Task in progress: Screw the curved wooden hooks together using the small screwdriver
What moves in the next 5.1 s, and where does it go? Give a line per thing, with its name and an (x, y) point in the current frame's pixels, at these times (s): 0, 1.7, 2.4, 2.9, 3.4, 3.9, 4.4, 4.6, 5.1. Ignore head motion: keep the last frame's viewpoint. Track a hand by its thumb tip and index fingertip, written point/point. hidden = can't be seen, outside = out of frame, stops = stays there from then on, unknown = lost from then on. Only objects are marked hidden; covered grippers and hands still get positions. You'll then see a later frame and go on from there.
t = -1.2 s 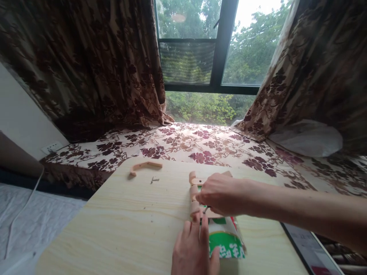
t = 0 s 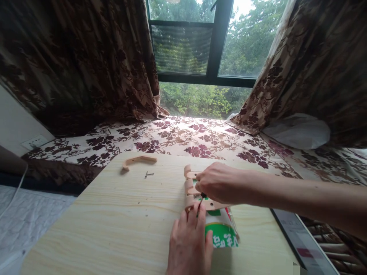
small screwdriver with dark green handle: (203, 196) (202, 201) (200, 205) (202, 198) (205, 196) (203, 195) (203, 195) (204, 195) (206, 193)
left hand: (206, 231)/(207, 204) (196, 209)/(195, 208) (205, 241)/(205, 213) (204, 233)/(204, 207) (204, 231)/(204, 206) (204, 231)/(205, 206) (204, 232)/(205, 206) (205, 231)/(205, 206) (207, 231)/(206, 205)
right hand: (208, 190)/(209, 195) (206, 198)/(207, 199) (205, 200)/(207, 202) (206, 192)/(204, 197) (208, 189)/(205, 191) (208, 190)/(203, 194) (207, 191)/(206, 194) (207, 193)/(204, 192) (211, 189)/(206, 190)

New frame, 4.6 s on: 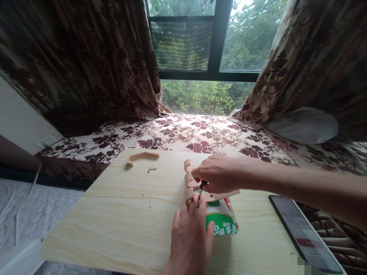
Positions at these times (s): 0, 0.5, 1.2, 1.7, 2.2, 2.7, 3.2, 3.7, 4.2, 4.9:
right hand: (206, 184)/(203, 183) (209, 180)/(204, 182) (209, 183)/(208, 182) (206, 182)/(206, 187) (210, 180)/(209, 184) (210, 181)/(209, 186) (210, 182)/(212, 185) (209, 181)/(212, 184) unknown

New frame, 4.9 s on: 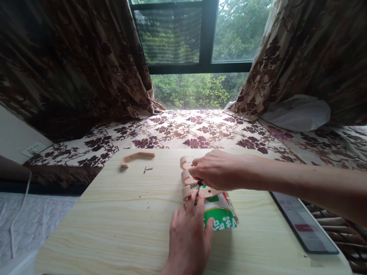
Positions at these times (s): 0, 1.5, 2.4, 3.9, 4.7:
left hand: (203, 218)/(202, 195) (202, 218)/(202, 195) (202, 218)/(202, 195) (212, 223)/(204, 197) (206, 220)/(203, 197)
right hand: (204, 177)/(202, 181) (203, 178)/(204, 178) (200, 177)/(201, 180) (194, 181)/(201, 180) (196, 180)/(200, 180)

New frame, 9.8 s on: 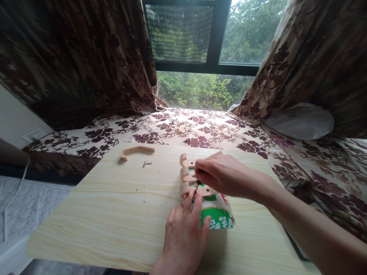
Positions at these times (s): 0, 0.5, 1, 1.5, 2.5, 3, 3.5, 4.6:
left hand: (202, 214)/(200, 192) (201, 214)/(200, 192) (201, 214)/(200, 192) (201, 214)/(201, 192) (201, 214)/(201, 191) (201, 214)/(200, 191) (201, 214)/(200, 191) (198, 224)/(201, 190)
right hand: (198, 174)/(205, 179) (196, 176)/(202, 178) (195, 174)/(198, 175) (196, 174)/(200, 176) (196, 175)/(201, 175) (197, 173)/(200, 175) (198, 173)/(202, 175) (197, 175)/(199, 177)

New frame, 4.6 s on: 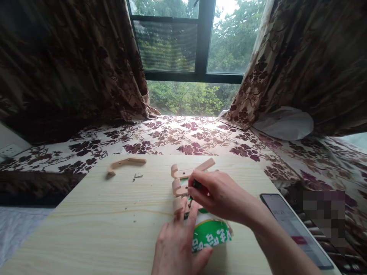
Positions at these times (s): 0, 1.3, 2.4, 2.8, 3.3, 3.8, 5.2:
small screwdriver with dark green handle: (194, 191) (189, 197) (188, 197) (187, 198) (189, 197) (185, 196) (182, 203)
left hand: (195, 242)/(195, 203) (196, 252)/(194, 208) stops
right hand: (190, 188)/(192, 191) (186, 191)/(193, 194) (184, 194)/(191, 195) (184, 190)/(190, 191) (185, 190)/(192, 192) (181, 192)/(188, 192) (182, 199)/(189, 202)

